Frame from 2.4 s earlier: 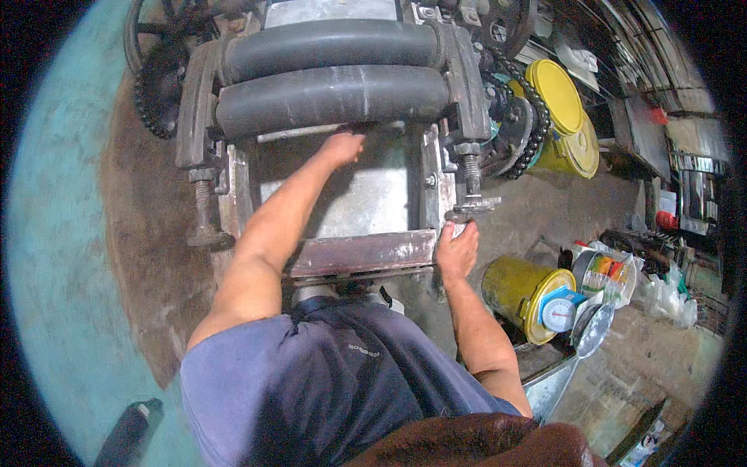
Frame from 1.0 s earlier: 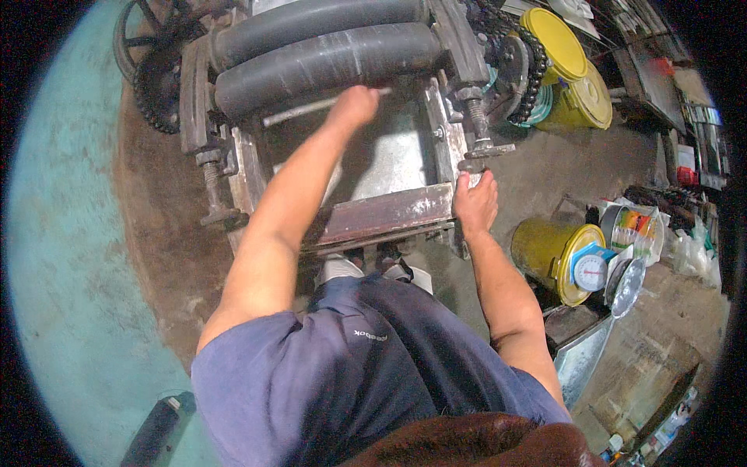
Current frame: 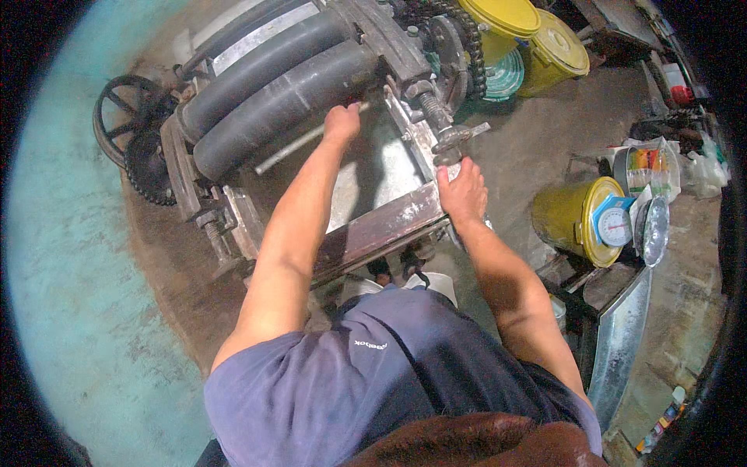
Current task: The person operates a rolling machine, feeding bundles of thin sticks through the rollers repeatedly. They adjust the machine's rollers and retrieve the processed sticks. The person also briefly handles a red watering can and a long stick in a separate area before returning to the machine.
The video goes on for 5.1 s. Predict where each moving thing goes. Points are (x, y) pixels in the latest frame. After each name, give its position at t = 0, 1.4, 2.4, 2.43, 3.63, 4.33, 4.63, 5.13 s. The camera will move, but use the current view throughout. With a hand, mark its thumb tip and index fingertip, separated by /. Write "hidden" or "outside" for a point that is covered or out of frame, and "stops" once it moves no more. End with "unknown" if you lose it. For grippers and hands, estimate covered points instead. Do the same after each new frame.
bundle of thin sticks (hand broom): hidden (374, 190) (368, 149) (367, 148) (308, 181) (529, 157) (489, 134) (474, 171)
left hand: (356, 102)/(349, 116) (342, 206)/(340, 196) (356, 195)/(351, 193) (352, 195)/(346, 193) (310, 233)/(308, 235) (428, 273)/(413, 255) (402, 247)/(385, 232) (413, 157)/(391, 150)
right hand: (443, 170)/(465, 162) (442, 167)/(464, 160) (443, 167)/(466, 160) (444, 168)/(467, 161) (442, 163)/(458, 155) (532, 178)/(527, 171) (508, 191)/(506, 172) (504, 215)/(497, 202)

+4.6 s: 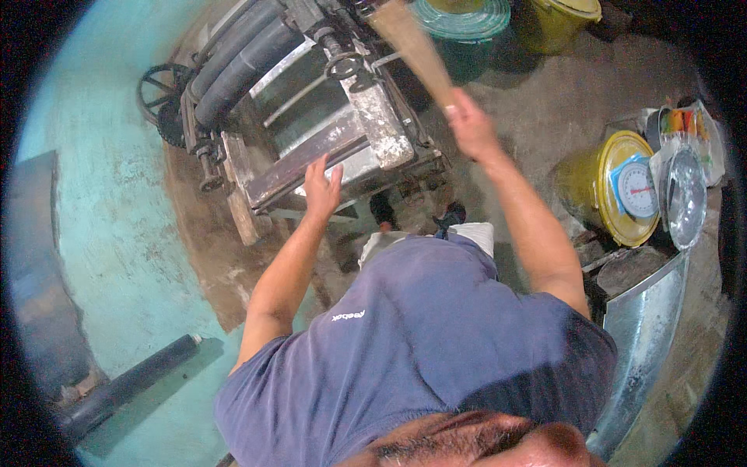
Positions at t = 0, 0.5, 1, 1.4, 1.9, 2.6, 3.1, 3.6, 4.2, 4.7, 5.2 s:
bundle of thin sticks (hand broom): (420, 58) (419, 99) (403, 85) (473, 103) (427, 54) (409, 59) (420, 78) (510, 122) (522, 72) outside outside
left hand: (339, 168)/(327, 155) (351, 90)/(339, 89) (356, 92)/(339, 93) (362, 92)/(339, 95) (359, 100)/(337, 102) (366, 102)/(349, 111) (371, 102)/(351, 108) (381, 93)/(362, 98) (359, 102)/(337, 104) (359, 108)/(347, 104) (334, 111)/(329, 110)
right hand: (453, 114)/(455, 97) (460, 143)/(456, 132) (449, 134)/(449, 121) (477, 125)/(475, 122) (437, 72)/(430, 73) (431, 68)/(430, 75) (441, 88)/(441, 94) (510, 146)/(513, 130) (561, 85)/(550, 73) outside unknown

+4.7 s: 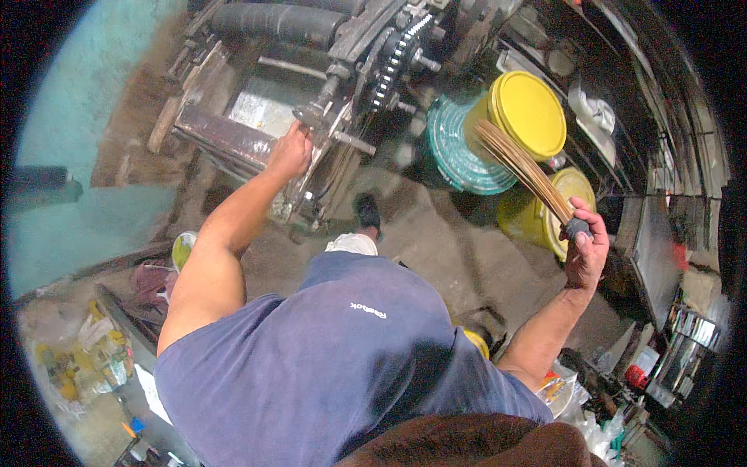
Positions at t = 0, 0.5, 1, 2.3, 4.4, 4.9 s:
bundle of thin sticks (hand broom): (531, 175) (565, 64) outside outside hidden hidden
left hand: (305, 140)/(304, 127) (287, 125)/(288, 118) (295, 102)/(294, 101) (299, 101)/(293, 105) (291, 114)/(288, 118) (287, 119)/(284, 124)
right hand: (577, 233)/(577, 209) (680, 81)/(651, 59) unknown

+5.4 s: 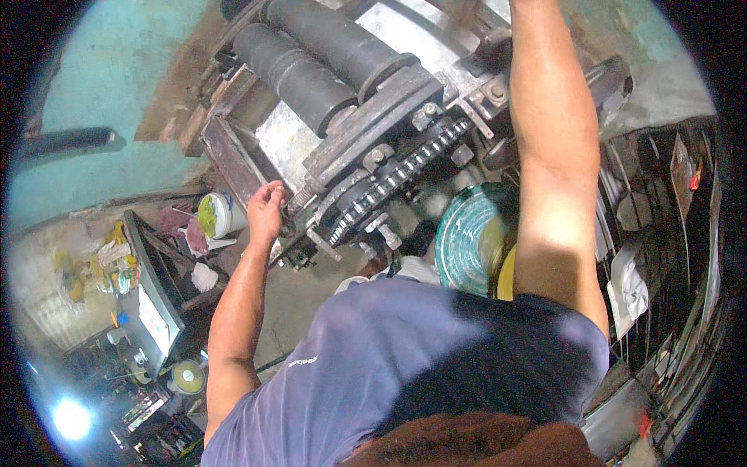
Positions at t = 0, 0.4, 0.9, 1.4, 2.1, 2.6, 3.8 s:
bundle of thin sticks (hand broom): (495, 29) outside (467, 8) (468, 23) (482, 24) (478, 47) (489, 47)

